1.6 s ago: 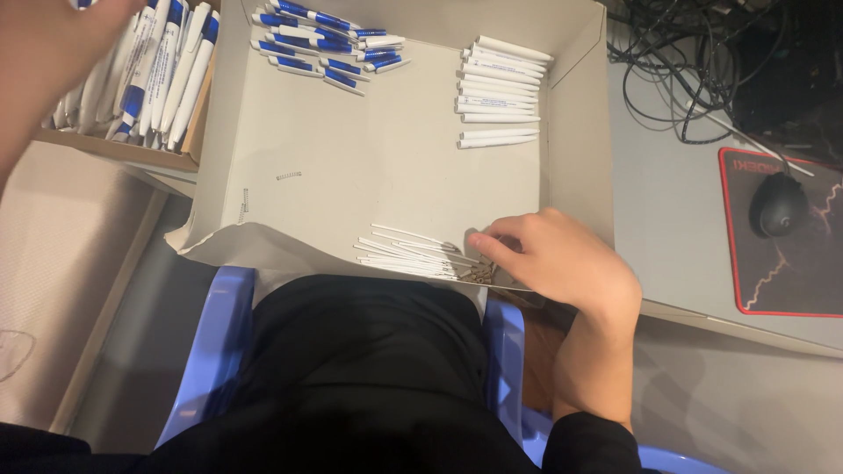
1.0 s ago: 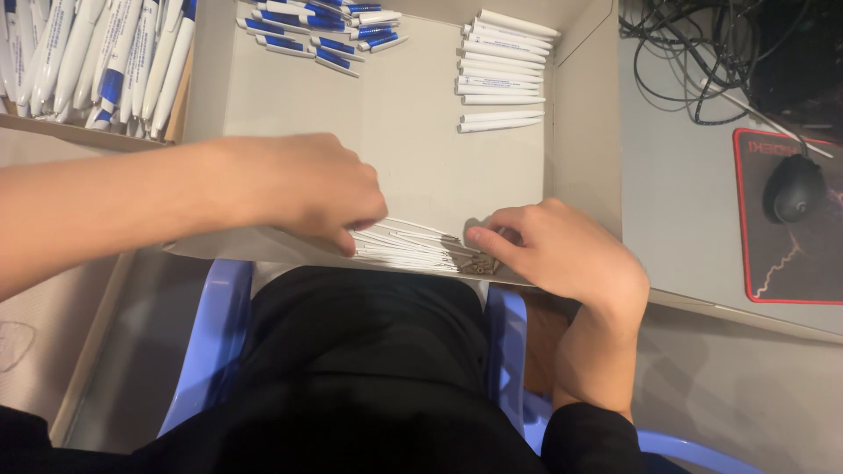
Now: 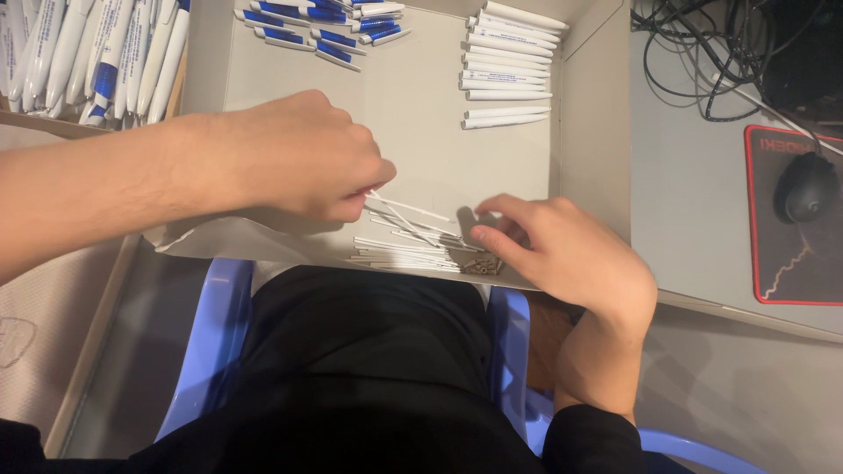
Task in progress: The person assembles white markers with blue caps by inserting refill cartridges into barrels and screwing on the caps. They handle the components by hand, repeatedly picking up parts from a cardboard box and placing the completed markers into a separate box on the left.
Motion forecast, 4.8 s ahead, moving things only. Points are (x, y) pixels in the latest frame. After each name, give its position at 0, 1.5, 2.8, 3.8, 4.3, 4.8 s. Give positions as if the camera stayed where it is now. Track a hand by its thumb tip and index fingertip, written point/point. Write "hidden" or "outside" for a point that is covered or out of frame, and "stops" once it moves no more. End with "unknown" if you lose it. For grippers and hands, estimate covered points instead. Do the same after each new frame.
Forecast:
thin white refill: (411, 208) (476, 180) (483, 200) (473, 202) (466, 204) (472, 187)
white marker barrel: (506, 121) (506, 121) (506, 121) (506, 121) (498, 118) (495, 134)
thin white refill: (403, 221) (423, 227) stops
left hand: (349, 190)/(332, 192) (371, 155)/(373, 147) (468, 198)/(464, 207) (459, 202)/(455, 208) (449, 206)/(457, 204) (456, 195)/(464, 191)
right hand: (479, 233)/(475, 220) (524, 191)/(518, 187) (457, 215)/(478, 230) (455, 211)/(451, 217) (520, 140)/(507, 121) (509, 141)/(509, 129)

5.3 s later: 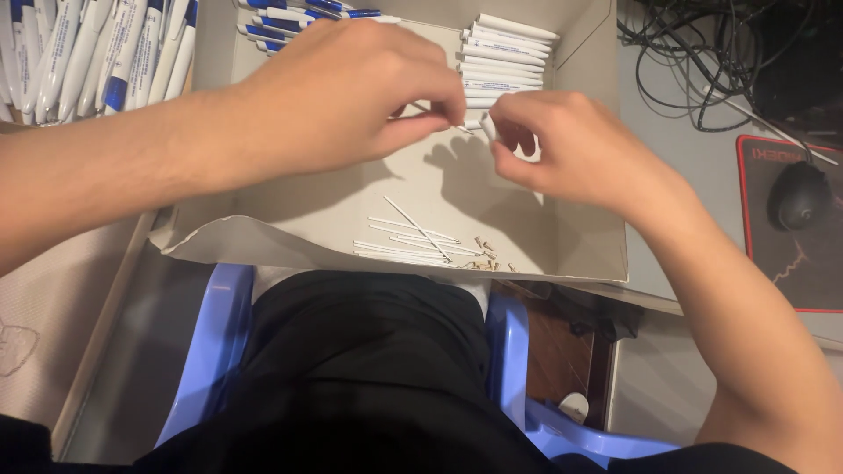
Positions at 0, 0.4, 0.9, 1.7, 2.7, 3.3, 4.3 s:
thin white refill: (428, 112) (443, 140) (446, 150) hidden hidden hidden hidden
white marker barrel: (490, 129) (476, 155) (457, 161) (440, 177) (435, 187) hidden (443, 172)
small metal spring: (462, 129) (455, 146) hidden hidden hidden hidden hidden
left hand: (435, 119)/(441, 127) (432, 136)/(433, 140) (415, 135)/(453, 136) (430, 173)/(444, 164) (440, 172)/(430, 175) (436, 171)/(429, 169) (435, 177)/(438, 164)
right hand: (502, 150)/(518, 151) (490, 172)/(497, 170) (469, 175)/(473, 172) (448, 187)/(454, 185) (552, 250)/(555, 260) (559, 257)/(565, 265) (557, 241)/(556, 247)

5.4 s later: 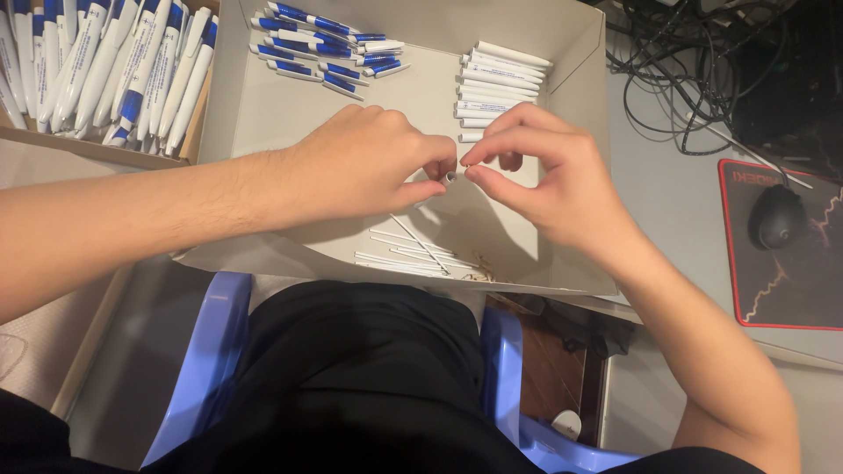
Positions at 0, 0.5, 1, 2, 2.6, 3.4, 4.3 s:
white marker barrel: (448, 178) (448, 180) (440, 184) (434, 196) (434, 195) (433, 192) (441, 183)
blue marker cap with white clip: (294, 67) (294, 67) (294, 67) hidden hidden (346, 96) (414, 207)
small brass piece: (465, 169) (453, 176) stops
left hand: (440, 190)/(434, 179) (440, 189)/(434, 182) (420, 196)/(398, 180) (364, 79)/(334, 90) (273, 57)/(271, 70) (337, 111)/(350, 100) (400, 213)/(414, 208)
right hand: (470, 170)/(468, 166) (460, 179)/(459, 184) (456, 178)/(455, 178) (455, 177)/(450, 175) stops

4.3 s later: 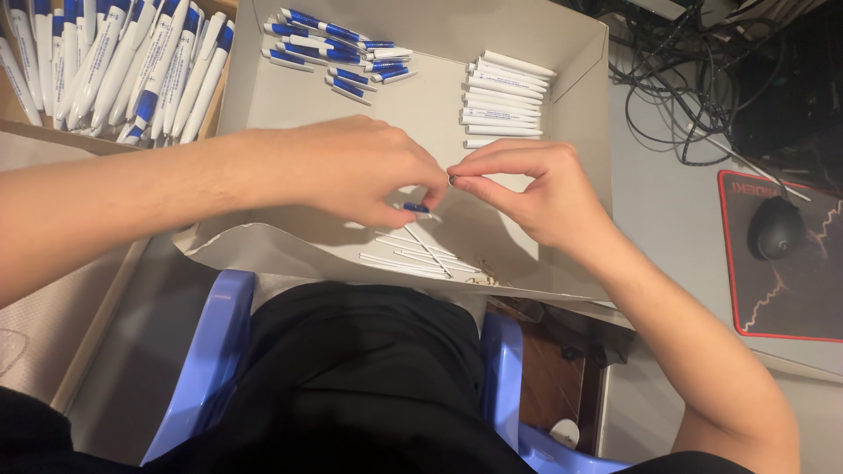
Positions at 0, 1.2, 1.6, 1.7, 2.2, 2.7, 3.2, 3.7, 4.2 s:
white marker barrel: (444, 187) (438, 200) (431, 206) (431, 206) (472, 173) (493, 196) (501, 195) (486, 187) (474, 175)
blue marker cap with white clip: (418, 209) hidden hidden hidden (437, 162) (430, 190) (433, 188) (400, 180) (407, 164)
left hand: (403, 216)/(417, 212) (412, 155)/(459, 174) (411, 160)/(438, 179) (409, 157)/(449, 175) (430, 175)/(416, 162) (431, 195)/(422, 201) (433, 191)/(447, 192) (411, 189)/(421, 163) (396, 171)/(420, 151)
right hand: (461, 181)/(449, 180) (449, 192)/(447, 184) (450, 194)/(449, 194) (448, 198)/(438, 194) (464, 180)/(444, 161) (472, 199)/(470, 173) (470, 197)/(482, 171) (527, 197)/(517, 187) (519, 191)/(504, 168)

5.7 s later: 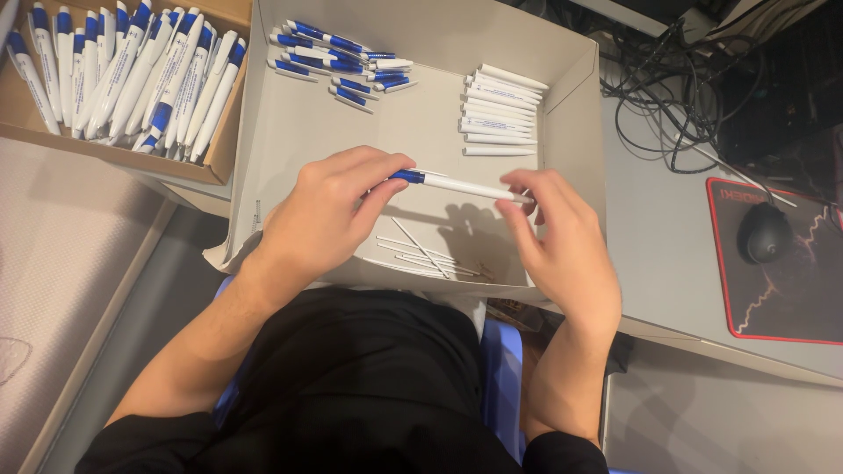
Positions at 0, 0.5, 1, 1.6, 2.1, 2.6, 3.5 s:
right hand: (509, 202)/(505, 193) (512, 201)/(502, 198) (513, 199)/(505, 201) (513, 200)/(506, 203) (510, 203)/(505, 203) (507, 206)/(506, 203) (506, 204)/(499, 210)

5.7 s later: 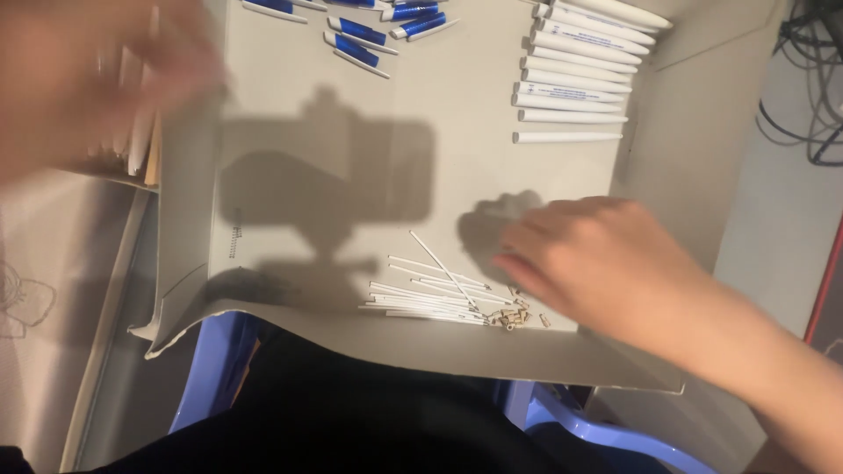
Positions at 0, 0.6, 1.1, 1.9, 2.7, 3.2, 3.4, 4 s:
thin white refill: (444, 269) (447, 250) (458, 274) stops
thin white refill: hidden (459, 247) (556, 230) (598, 206) (603, 206) (588, 160) (599, 154) (533, 99)
small metal spring: (234, 242) hidden hidden hidden (501, 195) (588, 132) (652, 122) (615, 107)
white marker barrel: (568, 137) (568, 137) (568, 137) (568, 137) (568, 137) (568, 137) (568, 137) (562, 168)
left hand: (117, 168)/(172, 152) (266, 198)/(250, 249) (249, 220)/(236, 259) (360, 254)/(345, 264) (485, 209)/(491, 204) (555, 134)/(557, 142) (624, 140)/(625, 139) (564, 117)/(575, 116)
right hand: (504, 268)/(519, 260) (469, 266)/(505, 270) (551, 243)/(552, 234) (581, 219)/(586, 212) (588, 216)/(588, 208) (589, 175)/(579, 183) (588, 177)/(554, 172) (564, 179)/(577, 177)

